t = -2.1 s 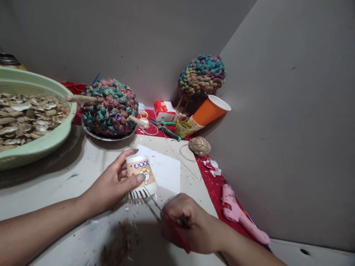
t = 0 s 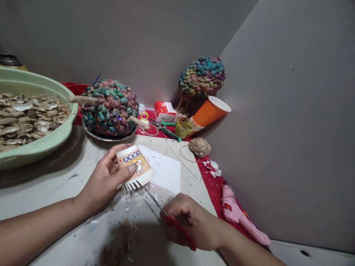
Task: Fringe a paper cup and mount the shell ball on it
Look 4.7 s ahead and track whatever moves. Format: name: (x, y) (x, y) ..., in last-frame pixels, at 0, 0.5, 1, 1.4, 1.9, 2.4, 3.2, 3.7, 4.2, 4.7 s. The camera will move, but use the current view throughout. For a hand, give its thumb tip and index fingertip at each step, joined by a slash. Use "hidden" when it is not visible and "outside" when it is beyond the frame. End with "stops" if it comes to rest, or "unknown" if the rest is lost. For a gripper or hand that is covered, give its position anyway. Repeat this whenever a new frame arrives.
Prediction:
printed paper cup: (134, 167) (135, 168) (138, 172) (139, 172) (140, 172) (140, 175) (140, 178) (140, 176) (133, 171) (133, 174)
red-handled scissors: (168, 216) (168, 217) (168, 217) (170, 216) (172, 218) (172, 218) (175, 218) (177, 216) (163, 213) (160, 210)
left hand: (137, 164)/(131, 149) (138, 164)/(131, 150) (142, 169)/(136, 154) (142, 170)/(136, 154) (143, 173)/(137, 154) (145, 176)/(139, 155) (145, 181)/(139, 158) (146, 173)/(141, 158) (140, 166)/(138, 157) (143, 168)/(138, 157)
right hand: (163, 241)/(184, 235) (164, 242)/(185, 233) (161, 242)/(184, 237) (161, 241)/(185, 237) (165, 242)/(187, 240) (166, 240)/(187, 243) (189, 244)/(190, 243) (184, 245)/(193, 240) (168, 226)/(179, 228) (163, 215)/(171, 221)

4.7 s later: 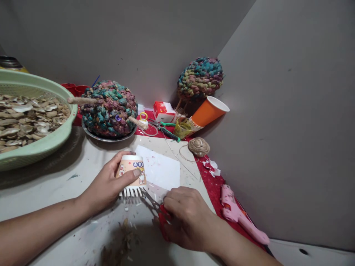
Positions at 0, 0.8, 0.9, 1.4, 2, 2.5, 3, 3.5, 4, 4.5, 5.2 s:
printed paper cup: (133, 174) (133, 179) (133, 179) (129, 165) (135, 170) (136, 170) (136, 171) (137, 172) (138, 172) (140, 175) (141, 178)
red-handled scissors: (159, 210) (158, 215) (158, 214) (168, 212) (169, 212) (168, 212) (168, 214) (169, 213) (169, 213) (170, 215) (168, 219)
left hand: (142, 168)/(137, 157) (146, 173)/(138, 162) (146, 172)/(138, 162) (129, 158)/(125, 146) (135, 163)/(131, 149) (140, 165)/(132, 149) (140, 167)/(133, 150) (141, 169)/(134, 152) (141, 170)/(135, 153) (143, 174)/(137, 156) (146, 178)/(140, 159)
right hand: (162, 215)/(170, 221) (167, 219)/(171, 227) (169, 222)/(175, 229) (162, 235)/(185, 228) (162, 235)/(184, 229) (162, 239)/(182, 232) (160, 246)/(180, 237) (162, 246)/(183, 237) (161, 239)/(182, 238) (162, 240)/(182, 240) (163, 247)/(183, 241)

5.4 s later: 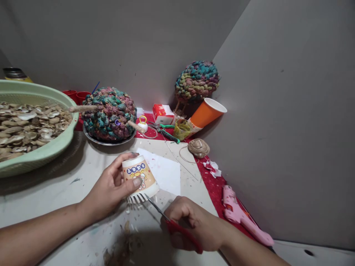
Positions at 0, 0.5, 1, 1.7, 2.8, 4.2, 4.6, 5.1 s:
left hand: (143, 178)/(137, 159) (137, 172)/(132, 154) (139, 172)/(134, 155) (141, 172)/(135, 156) (143, 183)/(137, 158) (143, 185)/(136, 158) (143, 183)/(137, 158) (143, 186)/(139, 160)
right hand: (166, 251)/(186, 241) (168, 244)/(187, 239) (167, 245)/(185, 241) (166, 241)/(186, 241) (171, 243)/(188, 241) (176, 248)/(184, 247) (178, 248)/(184, 248) (178, 246)/(188, 247)

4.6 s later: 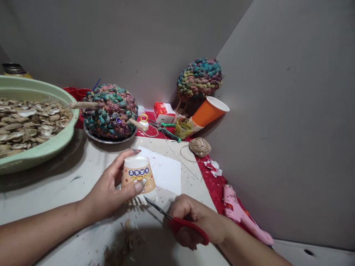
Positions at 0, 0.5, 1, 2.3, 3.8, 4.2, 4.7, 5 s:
printed paper cup: (139, 179) (139, 182) (140, 187) (137, 181) (139, 188) stops
red-handled scissors: (173, 219) (173, 221) (173, 225) (173, 222) (173, 227) (174, 225) (172, 229) (172, 231)
left hand: (144, 181)/(138, 156) (145, 185)/(140, 158) (147, 193)/(145, 163) (144, 182)/(140, 160) (148, 194)/(145, 166) (147, 190)/(144, 164) (149, 196)/(146, 166) (148, 193)/(145, 166)
right hand: (179, 247)/(185, 246) (179, 244)/(188, 245) (175, 246)/(186, 248) (183, 251)/(186, 249) (179, 249)/(187, 251) (189, 246)/(191, 251) (177, 254)/(183, 256) (173, 261)/(181, 256)

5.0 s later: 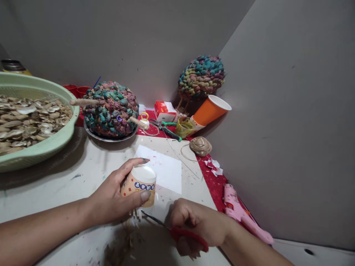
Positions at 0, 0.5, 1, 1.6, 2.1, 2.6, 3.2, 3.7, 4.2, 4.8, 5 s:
printed paper cup: (140, 187) (141, 190) (142, 193) (138, 183) (135, 171) (137, 173) (137, 175) (140, 181) (140, 183) (141, 185) (141, 186)
red-handled scissors: (172, 230) (171, 230) (172, 231) (173, 231) (169, 219) (168, 217) (171, 218) (172, 219) (172, 219) (172, 218) (174, 220)
left hand: (149, 192)/(146, 164) (151, 196)/(149, 167) (151, 200)/(151, 170) (147, 182)/(143, 162) (138, 162)/(135, 152) (139, 166)/(135, 154) (142, 171)/(137, 155) (145, 183)/(141, 162) (147, 185)/(142, 163) (146, 191)/(144, 164) (147, 191)/(144, 165)
right hand: (173, 260)/(181, 255) (174, 256)/(181, 255) (173, 256)/(189, 251) outside/(189, 249) (167, 248)/(186, 238) (165, 243)/(181, 240) (175, 246)/(180, 246) (181, 241)/(184, 247) (177, 237)/(185, 246) (180, 237)/(184, 244) (183, 235)/(185, 245)

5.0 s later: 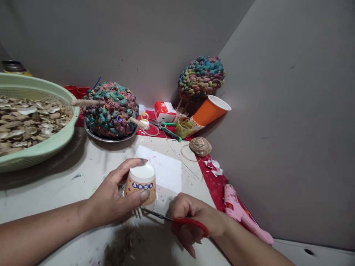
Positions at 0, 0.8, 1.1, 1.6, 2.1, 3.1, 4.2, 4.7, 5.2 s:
printed paper cup: (141, 186) (140, 182) (139, 179) (139, 178) (141, 183) (141, 184) (136, 173) stops
red-handled scissors: (174, 220) (174, 219) (174, 217) (174, 218) (173, 219) (174, 224) (168, 216) stops
left hand: (147, 191)/(144, 165) (146, 186)/(142, 162) (144, 182)/(139, 158) (144, 181)/(138, 158) (145, 188)/(141, 162) (145, 189)/(142, 164) (139, 166)/(133, 155) stops
right hand: (183, 235)/(185, 245) (190, 234)/(193, 245) (184, 235)/(191, 245) (185, 236)/(189, 245) (183, 236)/(188, 247) (189, 237)/(191, 248) (165, 239)/(181, 238) (163, 238)/(179, 240) (161, 242)/(185, 237)

